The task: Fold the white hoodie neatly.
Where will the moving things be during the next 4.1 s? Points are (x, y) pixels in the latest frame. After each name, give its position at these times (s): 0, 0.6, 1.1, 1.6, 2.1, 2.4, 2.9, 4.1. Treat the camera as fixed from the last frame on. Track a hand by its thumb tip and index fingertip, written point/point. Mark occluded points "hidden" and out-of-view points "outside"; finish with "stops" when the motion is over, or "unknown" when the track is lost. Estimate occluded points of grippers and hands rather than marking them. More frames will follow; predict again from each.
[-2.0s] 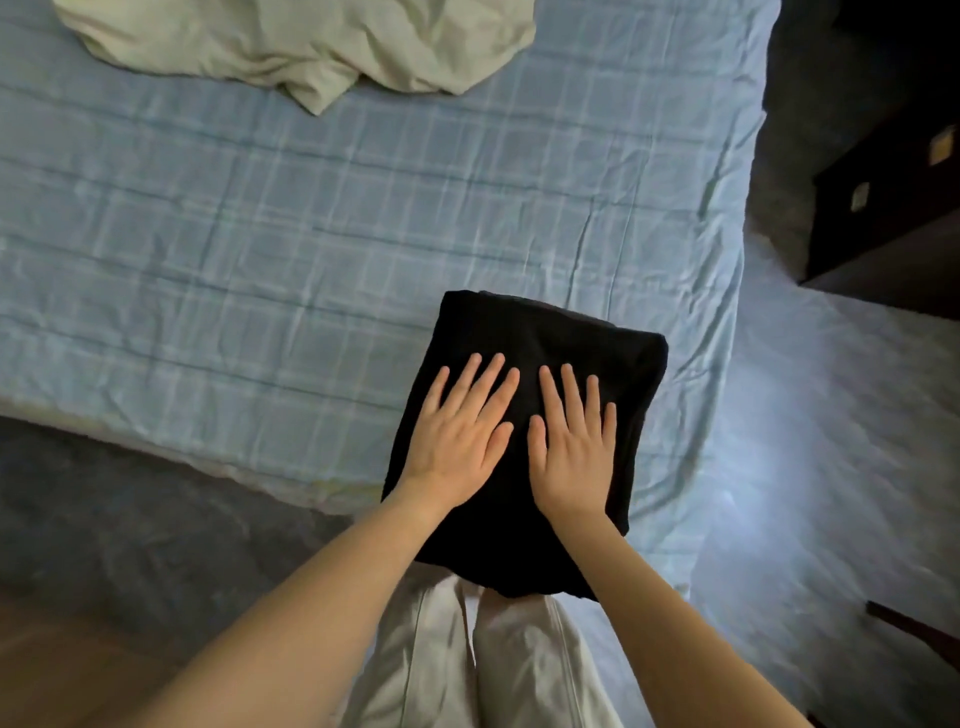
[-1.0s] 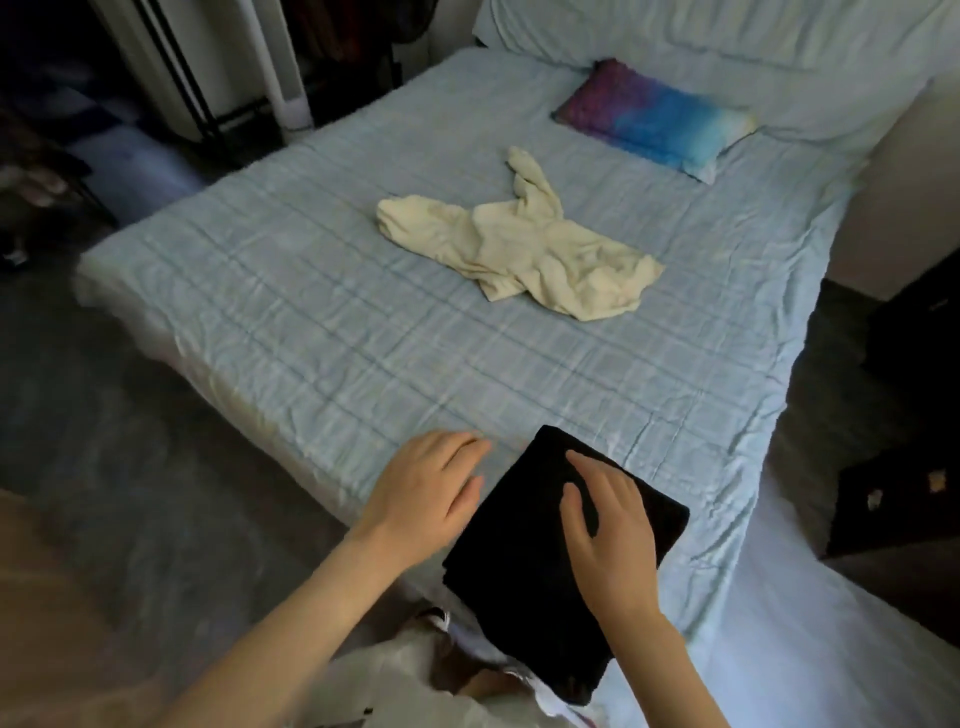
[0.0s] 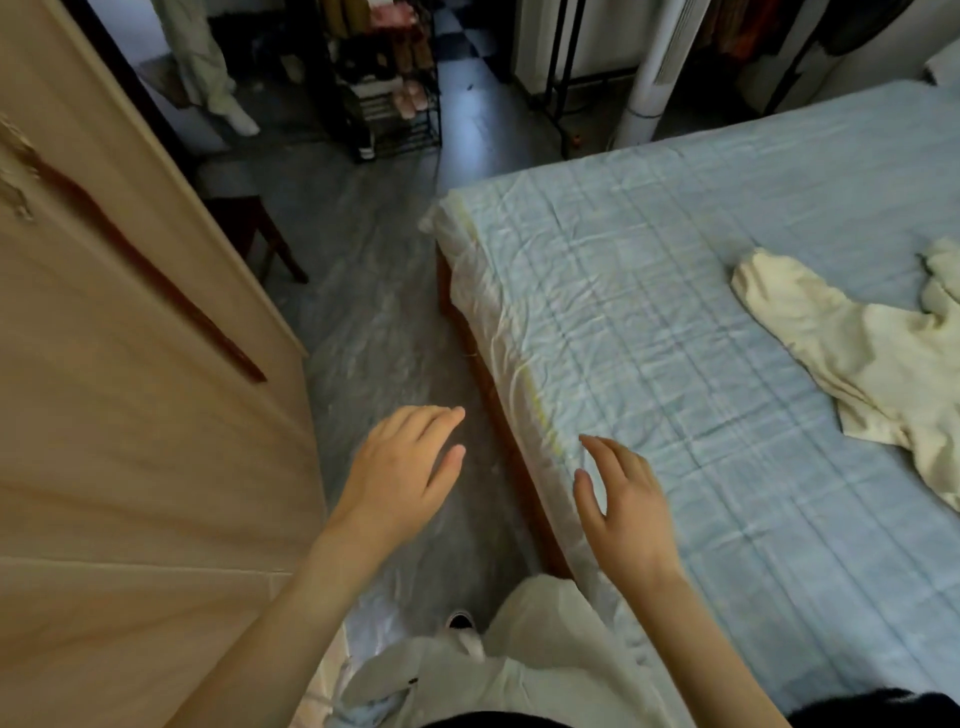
cream white hoodie with printed lettering: (907, 368) (907, 368) (907, 368) (907, 368) (907, 368) (907, 368) (903, 372) (696, 345)
left hand: (458, 445)/(456, 417) (507, 217)/(513, 206) (571, 168)/(589, 172) (678, 210)/(693, 221) (826, 287)/(848, 273) (811, 341)/(838, 324) (809, 342)/(820, 345) (620, 302)/(629, 310)
right hand: (583, 476)/(586, 446) (579, 263)/(589, 249) (614, 231)/(639, 231) (706, 281)/(732, 285) (858, 323)/(903, 315) (827, 362)/(865, 353) (842, 370)/(839, 383) (637, 332)/(646, 338)

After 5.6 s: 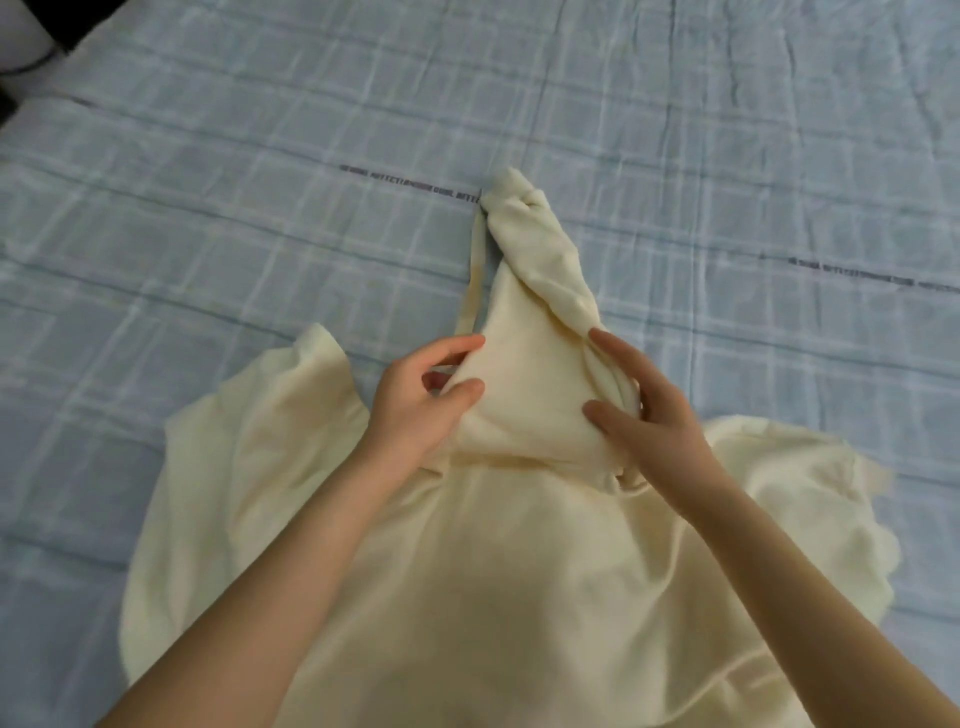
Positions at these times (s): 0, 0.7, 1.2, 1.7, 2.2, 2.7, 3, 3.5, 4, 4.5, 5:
cream white hoodie with printed lettering: (540, 563) outside outside (535, 725) (597, 504) (580, 456) (596, 473) (562, 506) (568, 454) (339, 543) (295, 532)
left hand: (477, 384)/(486, 337) outside (452, 606)/(450, 529) (546, 611)/(535, 494) (654, 325)/(634, 228) (605, 348)/(567, 276) (578, 505)/(559, 420) outside/(464, 655) (338, 542)/(345, 511) outside (158, 529)/(170, 465)
right hand: (590, 408)/(592, 335) outside (605, 647)/(622, 568) (559, 619)/(565, 564) (691, 334)/(708, 285) (652, 352)/(651, 338) (641, 517)/(633, 516) outside (435, 566)/(430, 523) (138, 569)/(136, 519) (330, 551)/(322, 491)

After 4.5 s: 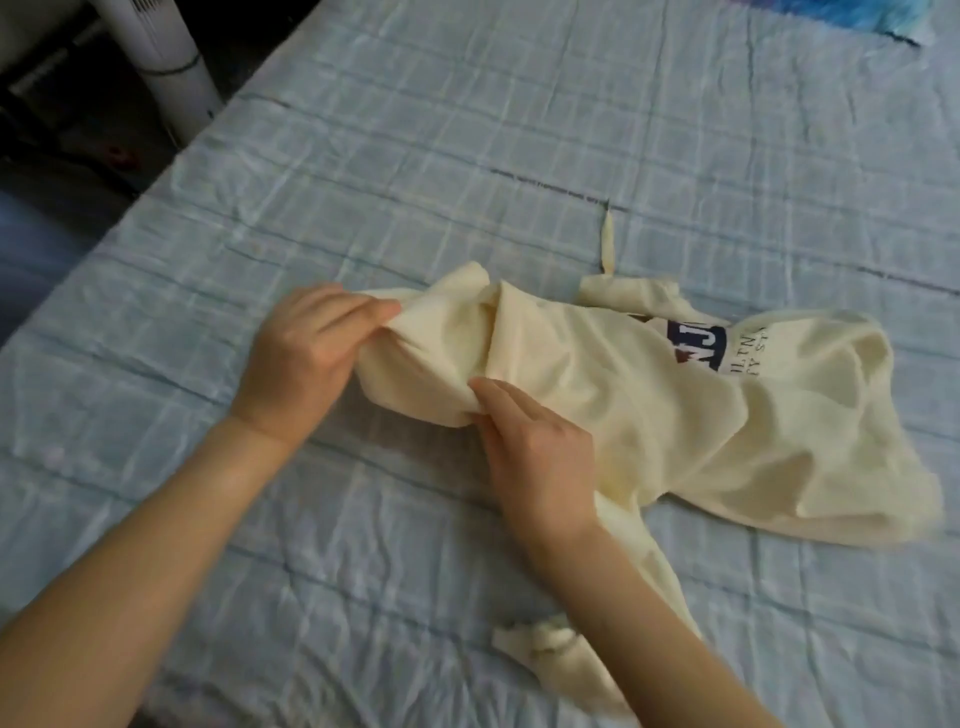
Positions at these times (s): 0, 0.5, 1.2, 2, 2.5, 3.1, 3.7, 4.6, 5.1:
cream white hoodie with printed lettering: (638, 398) (545, 418) (594, 512) (613, 493) (633, 447) (646, 401) (646, 401) (716, 454) (703, 453)
left hand: (359, 317)/(382, 298) (432, 416)/(447, 368) (435, 611)/(435, 598) (594, 374)/(590, 332) (631, 324)/(619, 290) (639, 323)/(624, 289) (814, 422)/(816, 380) (933, 529)/(921, 523) (861, 455)/(885, 455)
right hand: (483, 416)/(475, 386) (572, 432)/(573, 387) (630, 668)/(628, 657) (696, 448)/(693, 404) (686, 341)/(668, 303) (656, 321)/(658, 285) (858, 495)/(872, 467) (941, 704)/outside (943, 697)/outside

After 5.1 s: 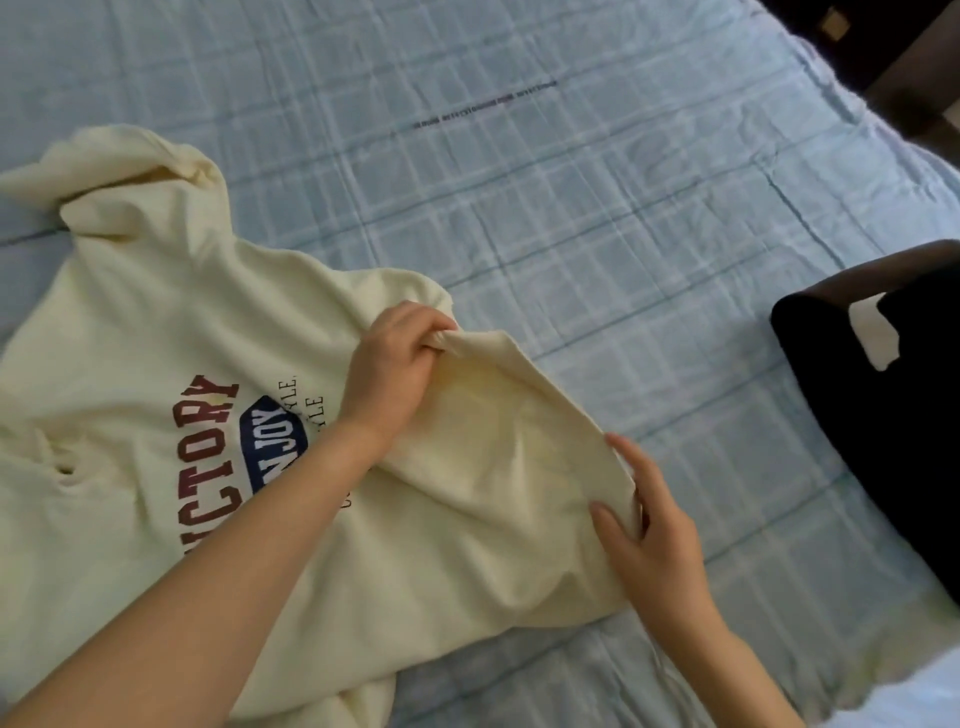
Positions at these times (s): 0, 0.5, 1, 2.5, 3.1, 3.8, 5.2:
cream white hoodie with printed lettering: (293, 450) (263, 550) (263, 520) (345, 412) stops
left hand: (430, 346)/(447, 332) (263, 481)/(294, 445) (344, 417)/(361, 398) (524, 361)/(517, 318) (522, 361)/(518, 317) outside/(26, 686) outside
right hand: (594, 516)/(604, 440) (486, 611)/(465, 578) (501, 603)/(493, 569) (551, 439)/(555, 387) (553, 442)/(553, 384) (257, 611)/(278, 526) (93, 676)/(121, 598)

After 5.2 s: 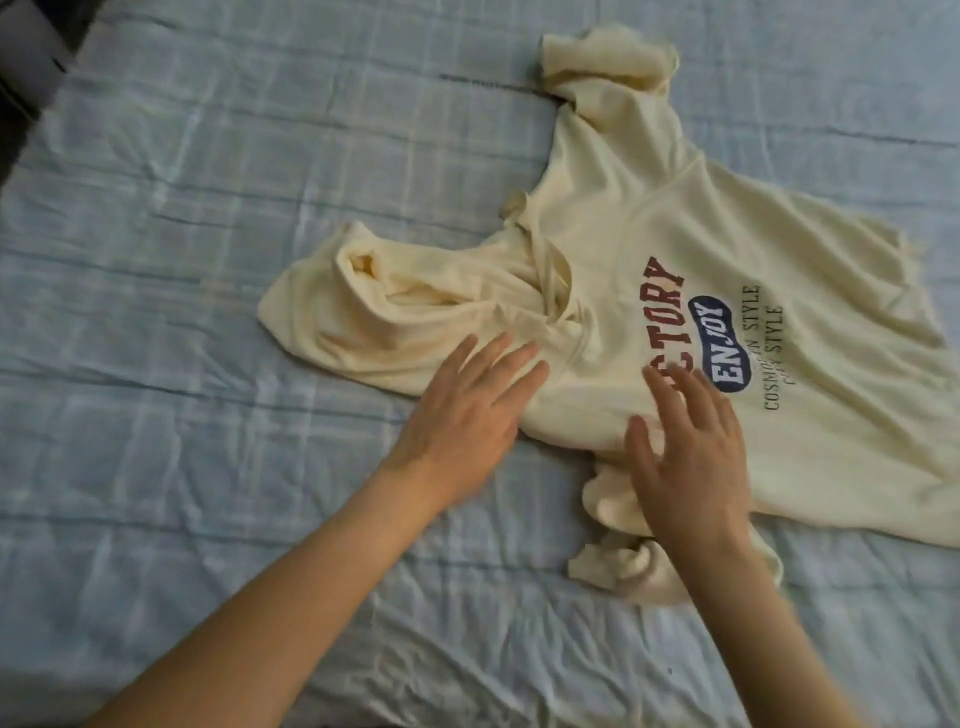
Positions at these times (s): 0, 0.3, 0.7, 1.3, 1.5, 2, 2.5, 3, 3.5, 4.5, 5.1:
cream white hoodie with printed lettering: (690, 323) (690, 323) (696, 333) (695, 339) (707, 344) (699, 350) (695, 376) (684, 396) (722, 402) (677, 362) (684, 368)
left hand: (508, 412)/(537, 365) (571, 438)/(579, 389) (687, 646)/(683, 560) (648, 592)/(585, 537) (663, 625)/(641, 555) (642, 618)/(611, 551) (591, 723)/(557, 682) outside outside (649, 503)/(643, 449) (675, 533)/(668, 480)
right hand: (640, 417)/(654, 376) (685, 489)/(691, 443) (709, 595)/(736, 543) (746, 612)/(753, 550) (752, 661)/(735, 594) (737, 649)/(739, 579) outside/(760, 674) outside outside (732, 554)/(764, 500) (760, 593)/(784, 526)

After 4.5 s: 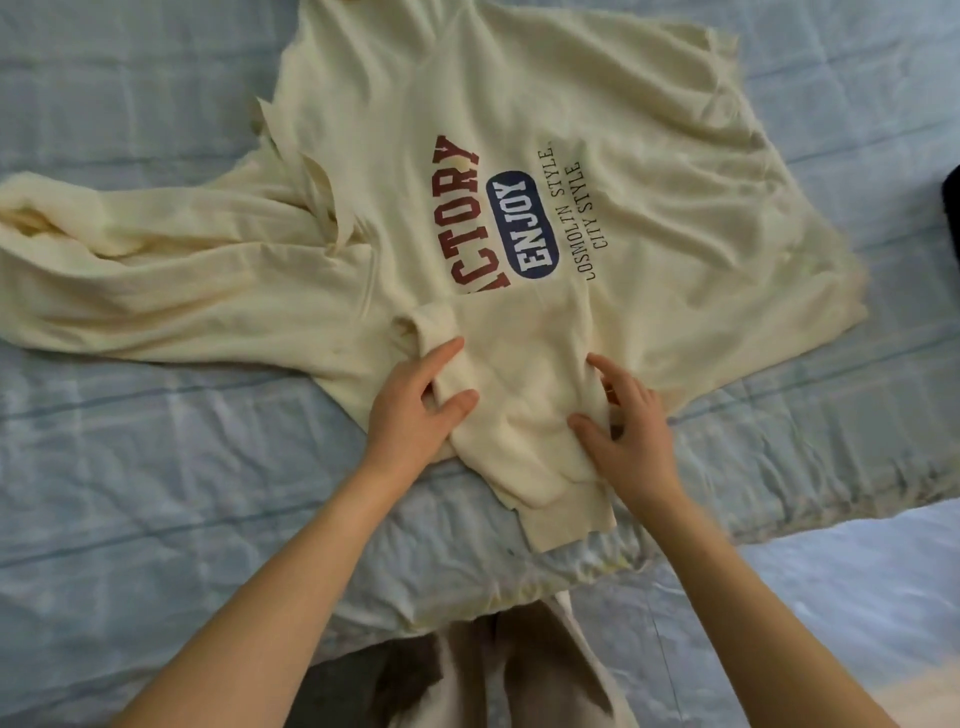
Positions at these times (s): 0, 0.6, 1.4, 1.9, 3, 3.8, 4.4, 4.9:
cream white hoodie with printed lettering: (518, 240) (517, 245) (507, 213) (483, 233) (483, 233) (453, 218) (471, 223) (478, 205)
left hand: (473, 393)/(458, 340) (486, 415)/(465, 365) (516, 297)/(491, 235) (466, 262)/(463, 221) (439, 181)/(424, 139) (332, 17)/outside (358, 114)/(360, 90) (376, 9)/outside
right hand: (571, 418)/(588, 356) (592, 447)/(597, 376) (584, 292)/(578, 242) (547, 257)/(533, 218) (478, 137)/(464, 89) outside (515, 76)/(491, 27) outside

